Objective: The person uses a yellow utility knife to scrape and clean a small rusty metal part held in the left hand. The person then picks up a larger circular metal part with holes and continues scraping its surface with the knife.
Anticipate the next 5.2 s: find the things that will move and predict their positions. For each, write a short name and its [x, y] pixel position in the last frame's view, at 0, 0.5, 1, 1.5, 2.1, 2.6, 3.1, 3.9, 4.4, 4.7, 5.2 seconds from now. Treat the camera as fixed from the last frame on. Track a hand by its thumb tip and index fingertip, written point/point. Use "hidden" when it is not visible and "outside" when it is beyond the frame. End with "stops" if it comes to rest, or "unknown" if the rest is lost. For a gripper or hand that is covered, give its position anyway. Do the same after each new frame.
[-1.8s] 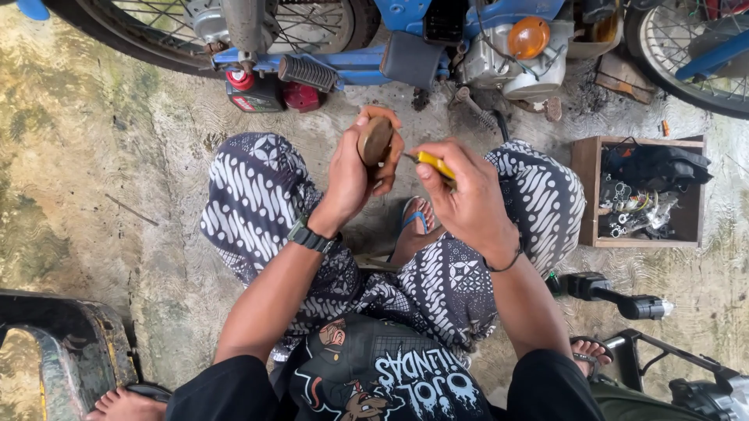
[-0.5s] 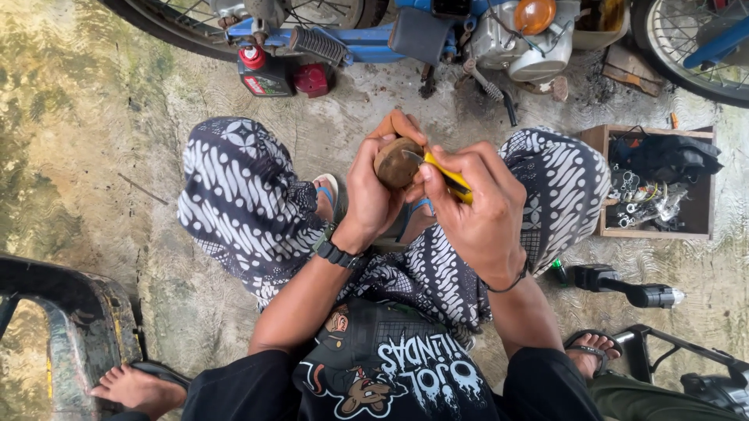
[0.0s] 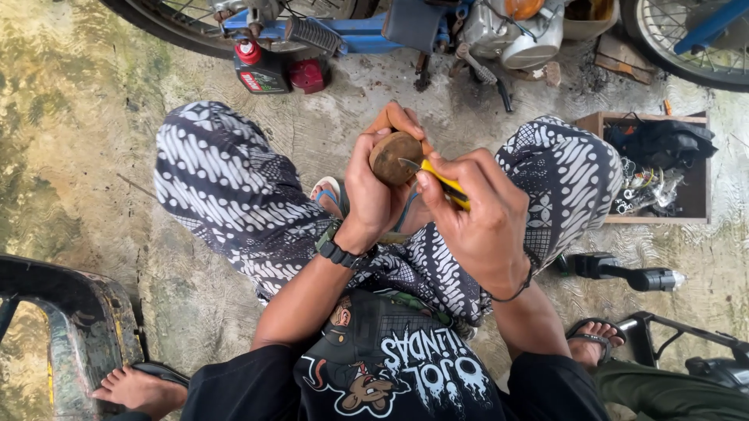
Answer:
round rusty metal part: [396, 159] [413, 158] [418, 177] [412, 172] [410, 170] [411, 145] [407, 139] [425, 153] [424, 158] [429, 159] [436, 156]
yellow utility knife: [442, 181] [465, 185] [471, 202] [462, 194] [464, 188] [475, 167] [473, 172] [490, 176] [483, 184] [494, 182] [498, 182]
left hand: [382, 131]/[411, 137] [398, 129]/[431, 131] [405, 147]/[434, 154] [400, 145]/[426, 150] [395, 149]/[419, 143] [373, 115]/[418, 113] [355, 110]/[413, 105] [377, 117]/[437, 118] [407, 128]/[441, 131] [411, 132]/[443, 135] [419, 129]/[449, 132]
right hand: [421, 174]/[434, 162] [444, 172]/[458, 163] [449, 189]/[466, 183] [440, 179]/[458, 174] [443, 171]/[459, 168] [463, 165]/[472, 147] [467, 174]/[478, 149] [478, 174]/[492, 163] [467, 178]/[486, 176] [478, 172]/[497, 171] [482, 173]/[498, 170]

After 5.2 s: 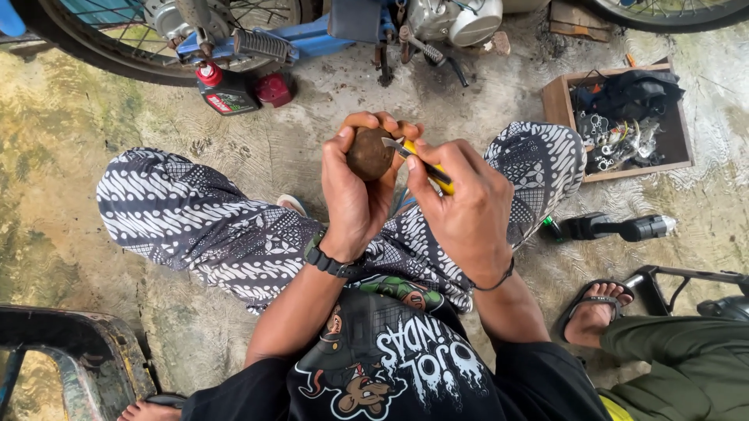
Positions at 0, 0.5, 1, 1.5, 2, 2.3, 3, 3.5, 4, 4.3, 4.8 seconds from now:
round rusty metal part: [370, 153] [370, 149] [367, 142] [364, 140] [367, 141] [368, 142] [370, 138] [368, 134] [365, 134] stops
yellow utility knife: [426, 166] [423, 165] [418, 158] [414, 152] [418, 155] [416, 160] [418, 153] [415, 149] [414, 153] [410, 160] [407, 157]
left hand: [348, 131]/[375, 128] [349, 125]/[377, 121] [345, 121]/[371, 118] [342, 119]/[368, 115] [347, 118]/[372, 115] [346, 119]/[373, 115] [347, 114]/[374, 110] [345, 113]/[373, 108] [342, 111]/[370, 106] [343, 109]/[371, 105] [339, 105]/[365, 102]
right hand: [410, 161]/[424, 155] [407, 161]/[420, 151] [402, 155]/[412, 145] [401, 154]/[411, 141] [403, 155]/[413, 143] [402, 158]/[410, 148] [405, 153]/[413, 141] [403, 148]/[411, 139] [401, 153]/[409, 142] [398, 158]/[406, 148] [395, 157]/[404, 149]

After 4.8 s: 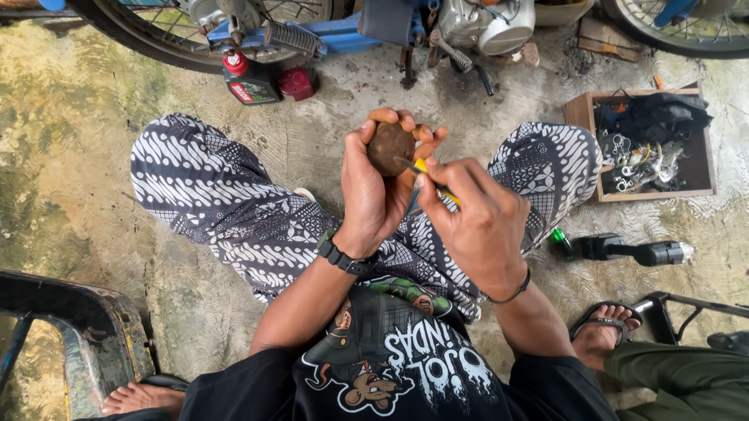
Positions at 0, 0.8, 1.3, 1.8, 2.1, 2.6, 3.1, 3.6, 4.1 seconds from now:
round rusty metal part: [391, 149] [383, 147] [382, 147] [384, 146] [384, 145] [384, 142] [379, 140] stops
yellow utility knife: [434, 180] [426, 181] [425, 177] [431, 170] [429, 165] [420, 170] [416, 169] [412, 162] [411, 155]
left hand: [369, 122]/[396, 121] [363, 119]/[389, 121] [360, 122]/[387, 121] [362, 121]/[388, 122] [363, 120]/[389, 122] [362, 116]/[390, 115] [358, 116]/[385, 117] stops
right hand: [422, 180]/[432, 173] [412, 178]/[424, 178] [412, 177]/[426, 176] [416, 167]/[425, 161] [418, 165]/[429, 158] [408, 172]/[420, 165] [404, 171]/[416, 163] [400, 165]/[414, 162] [398, 159]/[411, 155]

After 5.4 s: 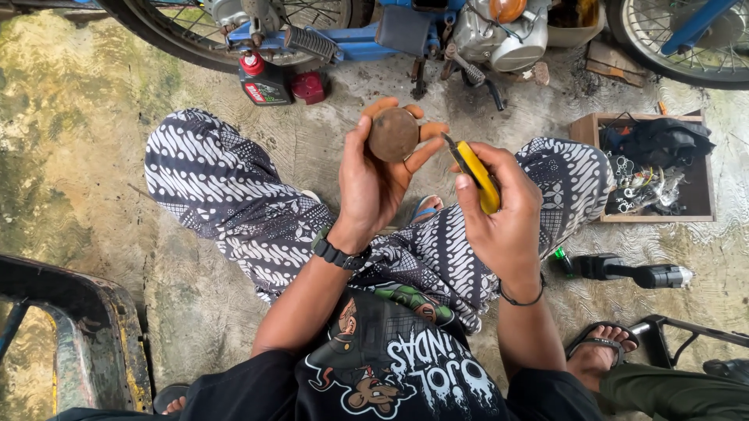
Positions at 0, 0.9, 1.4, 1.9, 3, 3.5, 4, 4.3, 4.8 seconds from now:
round rusty metal part: [393, 134] [396, 144] [397, 146] [398, 146] [403, 144] [402, 144] [403, 140] [401, 130] [414, 75]
yellow utility knife: [474, 171] [450, 184] [458, 186] [462, 183] [462, 184] [457, 186] [460, 179] [463, 162] [474, 110]
left hand: [363, 119]/[395, 102] [365, 120]/[406, 121] [368, 125]/[408, 122] [370, 124]/[409, 123] [374, 122]/[412, 121] [373, 120]/[413, 117] [371, 117]/[412, 117] [369, 109]/[410, 105] [383, 53]/[425, 46]
right hand: [461, 173]/[467, 149] [440, 185]/[447, 164] [445, 187]/[450, 166] [449, 185]/[457, 164] [448, 187]/[456, 164] [445, 190]/[452, 167] [446, 183]/[453, 158] [451, 167]/[457, 143] [464, 119]/[472, 89]

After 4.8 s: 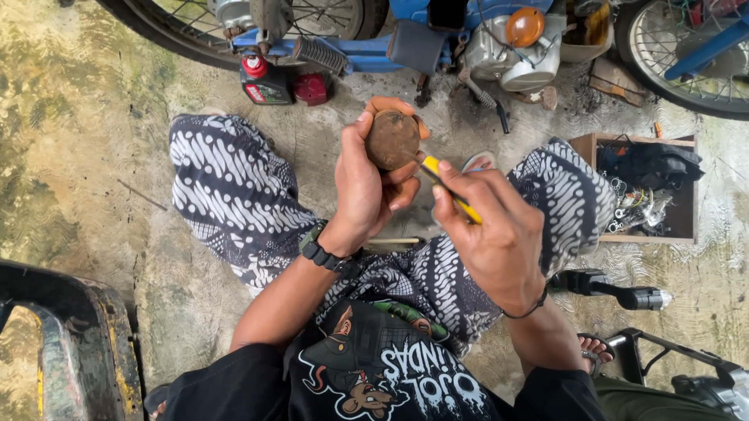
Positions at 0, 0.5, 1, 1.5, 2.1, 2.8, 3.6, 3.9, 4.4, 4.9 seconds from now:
round rusty metal part: [392, 139] [425, 19] outside outside [418, 11] [416, 21] [409, 15] stops
yellow utility knife: [447, 185] [476, 71] [479, 24] [475, 23] [469, 33] [468, 39] [451, 44] [458, 40] [459, 31] [451, 45]
left hand: [363, 115]/[405, 113] outside outside outside outside outside/[432, 2] outside stops
right hand: [438, 190]/[446, 166] [466, 80]/[471, 49] [468, 36]/[472, 7] [465, 38]/[471, 10] [462, 50]/[466, 20] [461, 51]/[466, 23] [448, 61]/[451, 32] [451, 53]/[455, 27] [453, 45]/[457, 18] [445, 59]/[447, 36]

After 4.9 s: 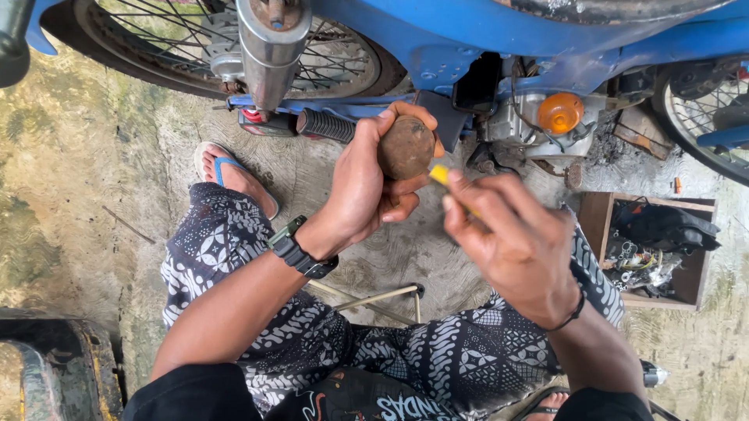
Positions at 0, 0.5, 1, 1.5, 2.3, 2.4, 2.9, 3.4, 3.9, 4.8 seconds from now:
round rusty metal part: [406, 147] [406, 148] [407, 148] [408, 148] [405, 147] [402, 145] [402, 146] [399, 146] [424, 146] [423, 142]
yellow utility knife: [454, 191] [446, 191] [451, 182] [444, 185] [453, 183] [461, 179] [481, 166] [453, 162] [472, 155] [472, 175]
left hand: [385, 113]/[426, 127] [384, 113]/[427, 127] [384, 116]/[426, 128] [385, 116]/[427, 126] [385, 117]/[425, 123] [381, 118]/[421, 118] [379, 107]/[418, 117] [360, 110]/[398, 115] [397, 129]/[429, 106] [443, 162]/[440, 105]
right hand: [446, 202]/[450, 182] [443, 207]/[444, 182] [445, 200]/[448, 173] [441, 201]/[445, 178] [443, 192]/[449, 170] [448, 183]/[457, 155] [462, 167]/[483, 140] [424, 169]/[438, 157] [442, 156]/[459, 127] [462, 187]/[468, 145]

